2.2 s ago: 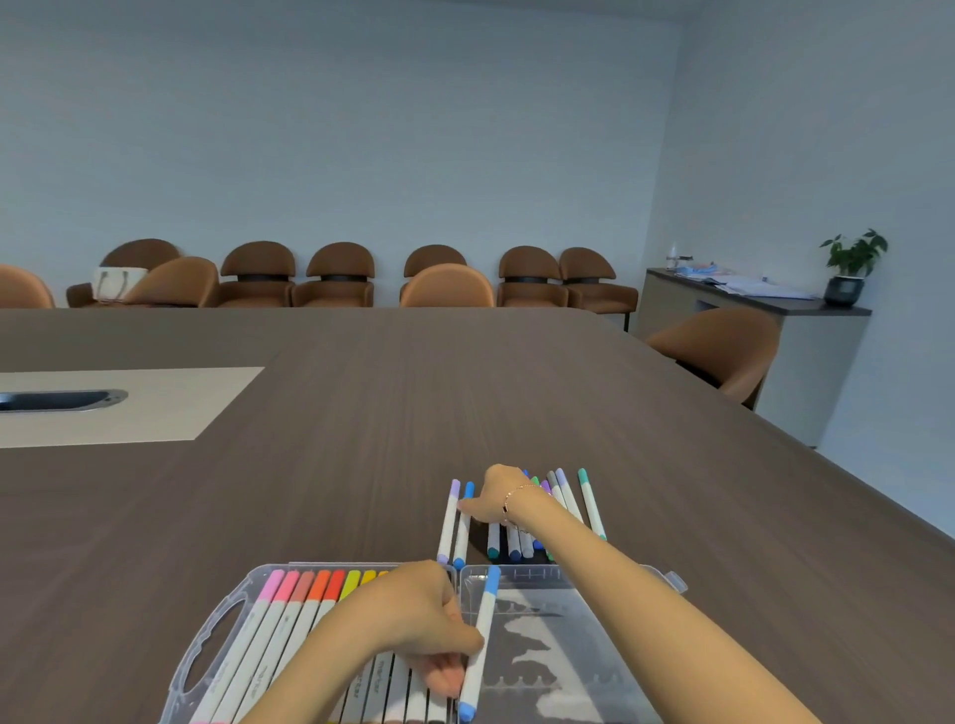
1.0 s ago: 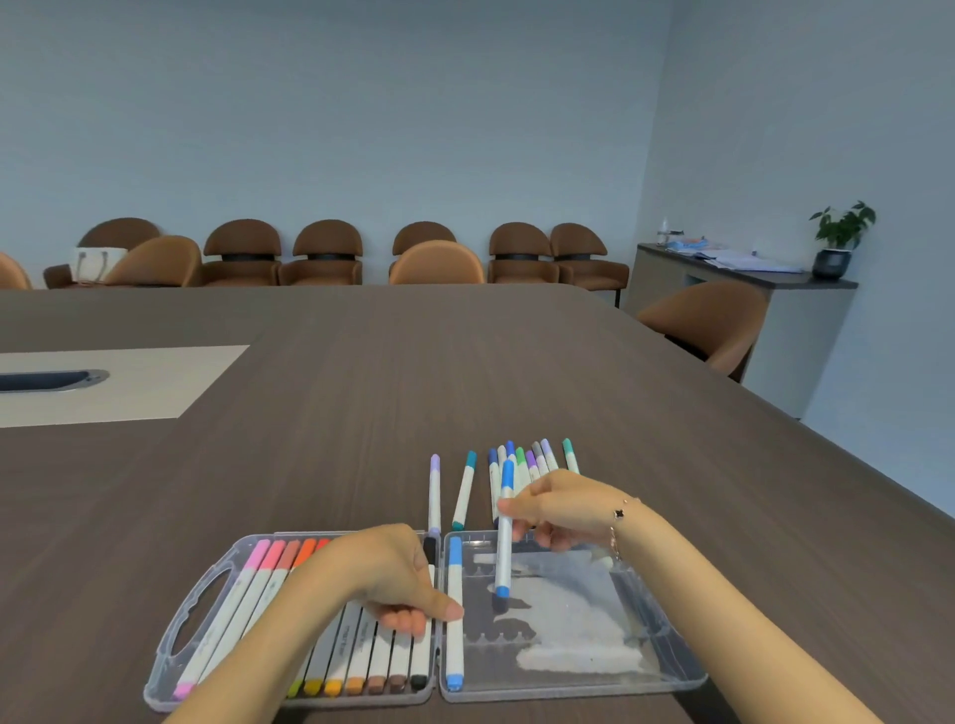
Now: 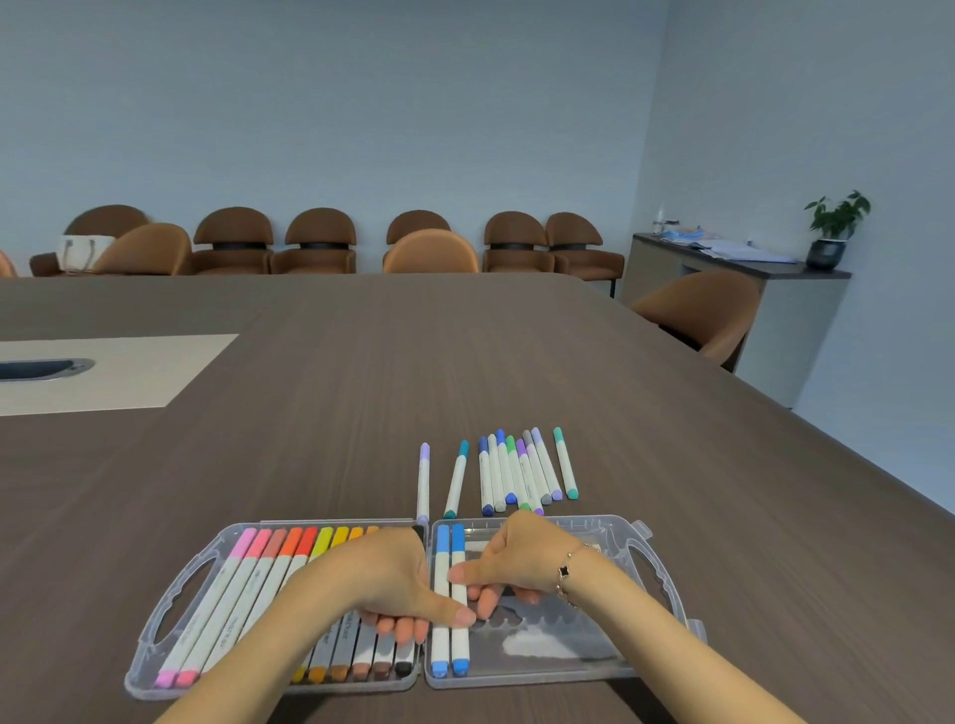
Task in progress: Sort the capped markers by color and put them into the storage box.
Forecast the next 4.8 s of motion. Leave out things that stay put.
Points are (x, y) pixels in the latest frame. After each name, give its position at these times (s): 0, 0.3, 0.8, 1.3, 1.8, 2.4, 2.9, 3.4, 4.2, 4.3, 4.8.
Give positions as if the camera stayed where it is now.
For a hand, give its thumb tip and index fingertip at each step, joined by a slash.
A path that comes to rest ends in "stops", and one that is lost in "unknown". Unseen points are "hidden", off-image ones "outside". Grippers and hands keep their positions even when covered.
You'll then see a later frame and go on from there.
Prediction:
royal blue marker: (506, 467) (506, 467) (506, 467) (512, 451) (558, 439) (551, 451) (547, 452) (547, 453) (558, 437) (555, 441) (551, 447)
dark teal marker: (457, 479) (457, 479) (457, 479) (457, 479) (464, 473) (472, 465) (478, 458) (496, 455) (471, 489) (475, 503) (445, 460)
lilac marker: (424, 482) (424, 482) (424, 482) (424, 482) (437, 478) (455, 473) (470, 482) (436, 463) stops
left hand: (476, 609)/(426, 626) (434, 509)/(412, 536) (408, 480)/(420, 482) (487, 472)/(479, 463) (481, 468)/(459, 454) (459, 465)/(440, 470) (469, 445)/(453, 452) (486, 457)/(472, 454) (472, 490)/(472, 499) (479, 508)/(476, 518) (441, 455)/(440, 466)
right hand: (442, 566)/(469, 597) (471, 505)/(494, 535) (495, 448)/(508, 450) (496, 452)/(516, 452) (544, 427)/(560, 450) (539, 443)/(544, 461) (537, 444)/(542, 462) (537, 441)/(540, 459) (555, 420)/(549, 445) (552, 424)/(546, 446) (551, 432)/(544, 446)

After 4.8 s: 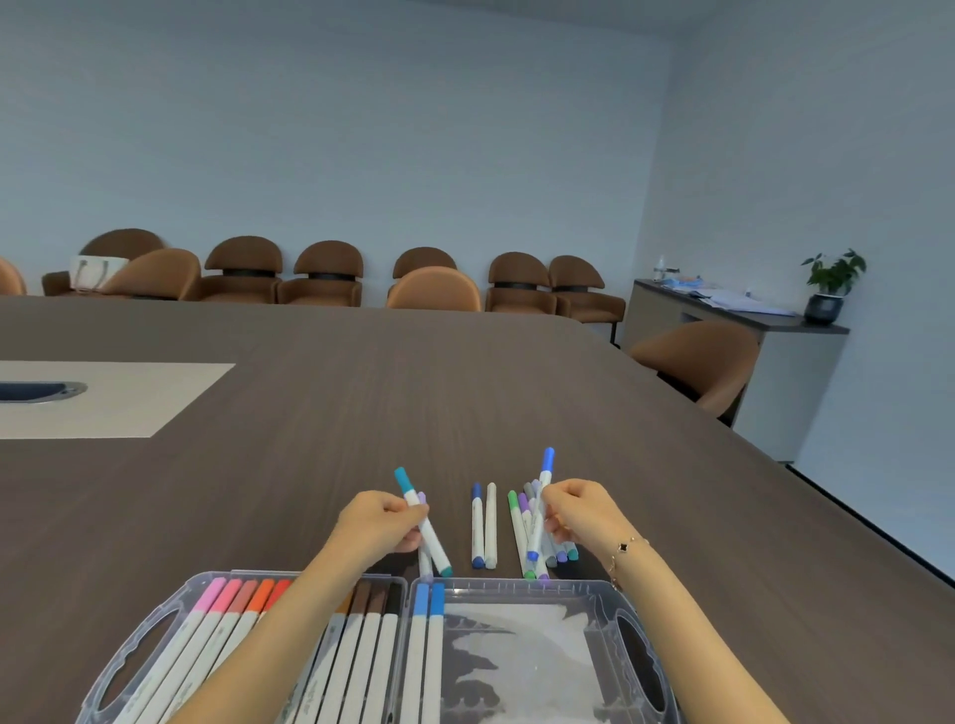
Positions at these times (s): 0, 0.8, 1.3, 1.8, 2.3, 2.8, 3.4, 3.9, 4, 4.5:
royal blue marker: (540, 505) (452, 659) stops
navy blue marker: (477, 525) (477, 525) (477, 525) (473, 526) (478, 544) (477, 655) (471, 670) stops
green marker: (519, 533) (519, 533) (519, 533) (519, 533) (519, 533) (519, 533) (519, 533) (519, 536) (513, 535) (475, 573)
dark teal marker: (424, 522) (389, 542) (376, 525) (376, 525) (384, 537) (384, 535) (397, 536) (418, 524) stops
left hand: (426, 506)/(425, 517) (397, 513)/(391, 530) (464, 600)/(445, 578) (395, 479)/(387, 484) (402, 515)/(399, 505) (413, 532)/(400, 532) (413, 535)/(394, 550) (418, 509)/(405, 544) (404, 506)/(401, 530) (460, 494)/(468, 494)
right hand: (541, 487)/(534, 501) (445, 640)/(448, 649) (443, 646)/(454, 662) (475, 508)/(489, 526) (477, 519)/(491, 501) (477, 635)/(475, 654) (459, 627)/(480, 637) (519, 509)/(522, 498) (511, 517)/(519, 493) (472, 551)/(486, 577)

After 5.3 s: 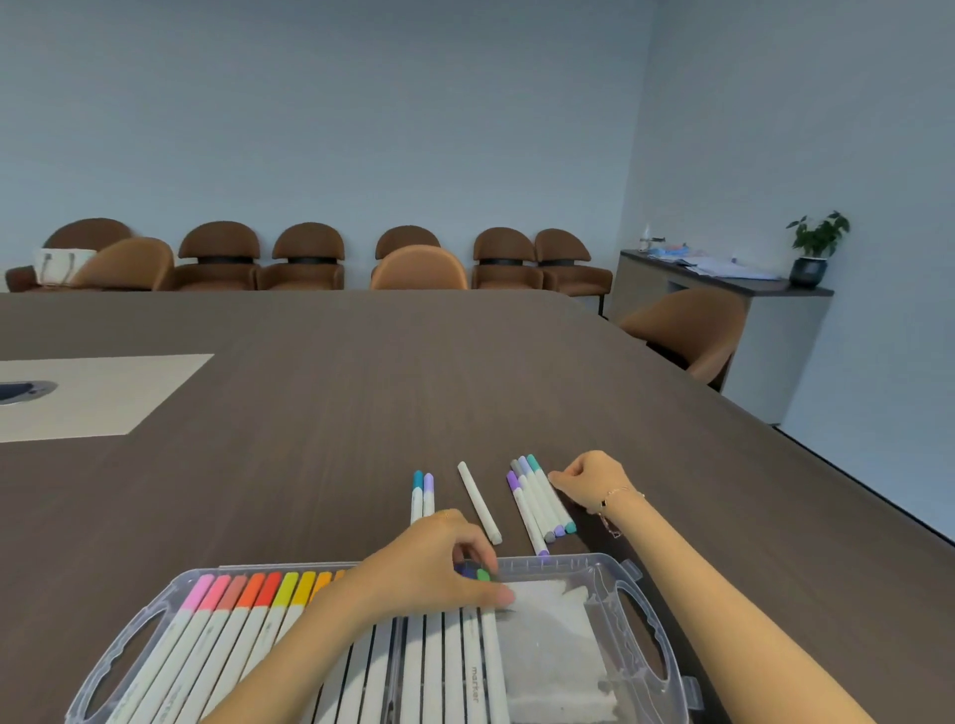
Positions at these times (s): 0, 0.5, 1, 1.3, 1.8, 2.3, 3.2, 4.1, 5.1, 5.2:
mint green marker: (552, 494) (557, 498) (564, 477) (530, 643) (511, 658) (515, 665) stops
dark teal marker: (416, 500) (416, 500) (416, 500) (416, 500) (423, 524) (438, 515) (540, 705) (535, 674) (547, 677) (547, 677)
pale lavender marker: (542, 496) (542, 496) (542, 496) (542, 496) (542, 496) (542, 496) (542, 496) (542, 496) (554, 632) (552, 649)
lilac marker: (428, 497) (428, 497) (428, 497) (428, 497) (428, 497) (428, 497) (428, 497) (449, 524) (464, 521) (468, 525)
left hand: (518, 590)/(508, 562) (512, 631)/(501, 551) (471, 545)/(467, 523) (395, 505)/(394, 510) (430, 512)/(416, 522) (434, 497)/(424, 517) (464, 527)/(465, 542) (441, 507)/(437, 521) (462, 499)/(442, 520) (469, 493)/(455, 496)
right hand: (550, 469)/(561, 494) (540, 473)/(551, 487) (549, 447)/(560, 464) (520, 588)/(531, 609) (503, 602)/(509, 630) (495, 606)/(512, 614) (504, 593)/(535, 638) (517, 616)/(547, 640) (540, 601)/(560, 624) (535, 613)/(554, 639)

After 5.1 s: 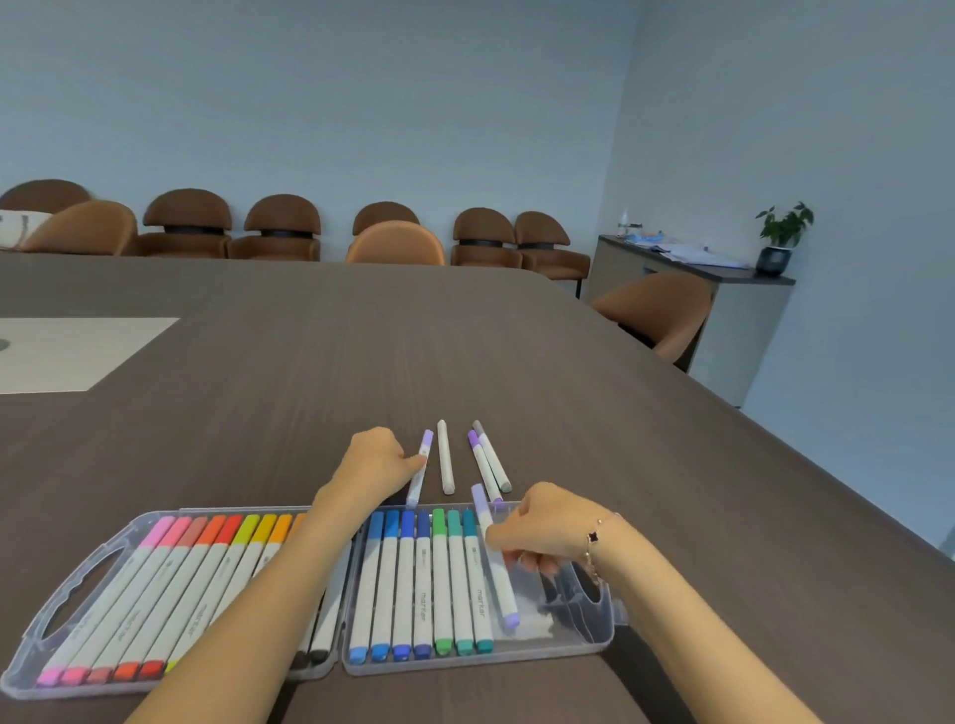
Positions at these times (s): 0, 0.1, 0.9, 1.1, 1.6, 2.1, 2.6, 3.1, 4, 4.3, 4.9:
pale lavender marker: (495, 555) (493, 570) (532, 607) stops
lilac marker: (421, 467) (424, 469) (483, 462) (537, 499) (525, 567) (529, 581) (542, 580) (546, 610) stops
purple marker: (485, 469) (485, 469) (485, 469) (485, 469) (485, 469) (490, 471) (493, 455) (549, 543) (543, 589) (543, 584) (558, 600)
white marker: (445, 457) (445, 457) (445, 457) (445, 457) (445, 457) (445, 457) (445, 457) (445, 457) (445, 457) (445, 457) (482, 444)
left hand: (423, 453)/(403, 471) (429, 445)/(416, 448) (468, 465)/(467, 475) (521, 502)/(518, 506) (459, 472)/(462, 470) (496, 444)/(478, 458) (494, 447)/(484, 449) (549, 517)/(537, 539) (540, 586)/(486, 571) (536, 565)/(489, 562) (493, 431)/(469, 451)
right hand: (489, 537)/(506, 556) (484, 548)/(500, 570) (521, 475)/(519, 489) (531, 447)/(521, 480) (489, 515)/(504, 548) (491, 553)/(516, 551) (491, 553)/(529, 552) (532, 466)/(528, 489) (505, 533)/(498, 509) (506, 528)/(505, 505) (555, 434)/(541, 434)

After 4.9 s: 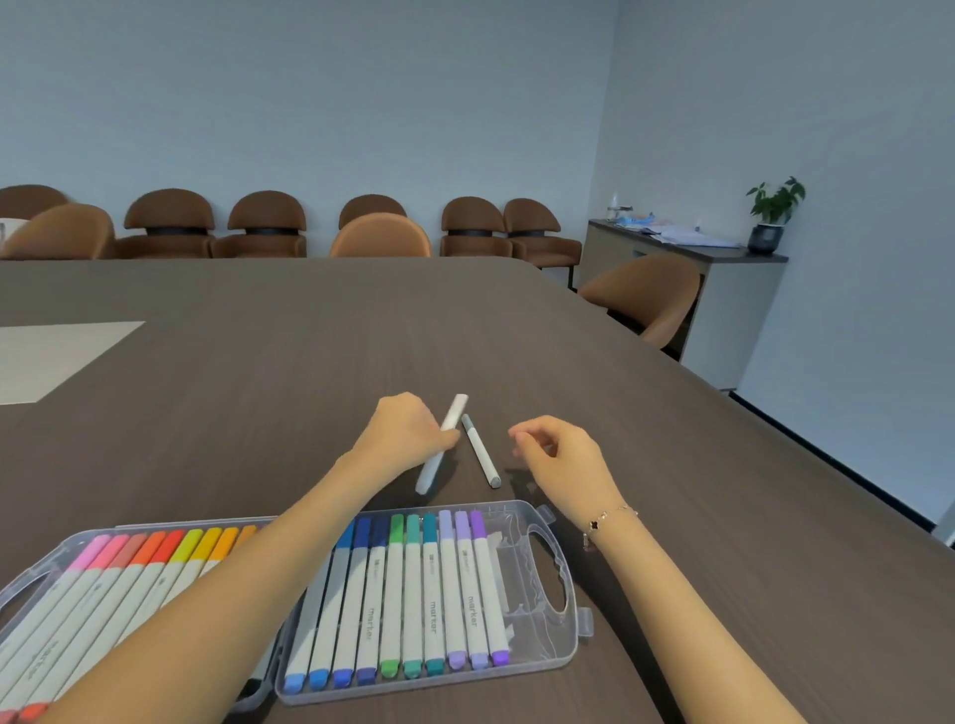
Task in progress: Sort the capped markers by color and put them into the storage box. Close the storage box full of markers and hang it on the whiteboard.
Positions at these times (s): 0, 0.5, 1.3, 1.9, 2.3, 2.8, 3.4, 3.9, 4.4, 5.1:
clear plastic marker case: (295, 602) (295, 602) (295, 602) (295, 602) (295, 602) (295, 602) (295, 602) (309, 591) (348, 562) (353, 464)
white marker: (442, 443) (507, 611) (492, 617) (503, 601) (503, 601) (503, 601) (503, 601) (503, 601) (503, 601) hidden
grey marker: (480, 451) (480, 451) (480, 451) (475, 453) (510, 481) (539, 561) (528, 591) (528, 548) (528, 548) hidden
left hand: (459, 428)/(434, 450) (534, 564)/(513, 569) (521, 582)/(478, 581) (494, 537)/(461, 546) (467, 485)/(440, 508) (525, 565)/(490, 573) (540, 600)/(484, 591) (461, 536)/(440, 549) (84, 567)/(39, 628) (256, 356)/(260, 319)
right hand: (522, 430)/(508, 429) (489, 481)/(497, 488) (483, 529)/(483, 505) (478, 438)/(496, 437) (497, 490)/(495, 422) (509, 565)/(519, 440) (507, 567)/(495, 497) (514, 537)/(536, 474) (562, 496)/(556, 503) (455, 349)/(444, 329)

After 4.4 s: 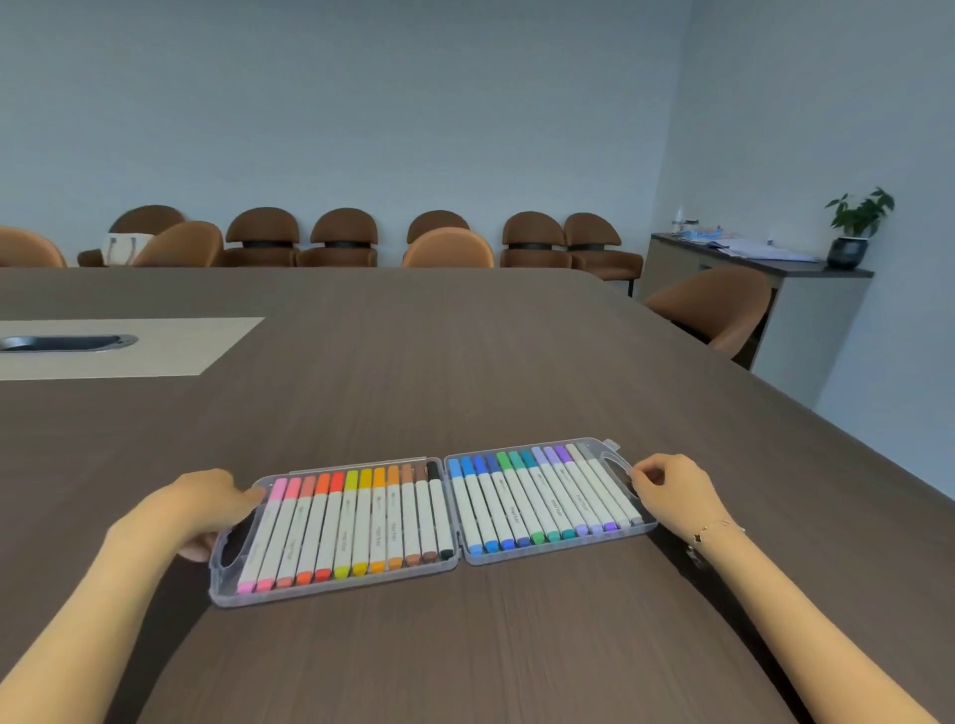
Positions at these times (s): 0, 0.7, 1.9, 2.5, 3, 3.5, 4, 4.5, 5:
clear plastic marker case: (451, 509) (479, 413) (468, 389) (470, 390) (468, 388) (584, 361) hidden hidden outside
left hand: (260, 490)/(231, 531) (412, 329)/(405, 305) (425, 309)/(438, 285) (423, 310)/(438, 289) (440, 371)/(429, 300) (548, 341)/(541, 319) outside outside outside
right hand: (634, 473)/(627, 480) (565, 326)/(545, 317) (516, 319)/(515, 278) (513, 318)/(512, 297) (511, 324)/(512, 289) (613, 403)/(623, 383) unknown

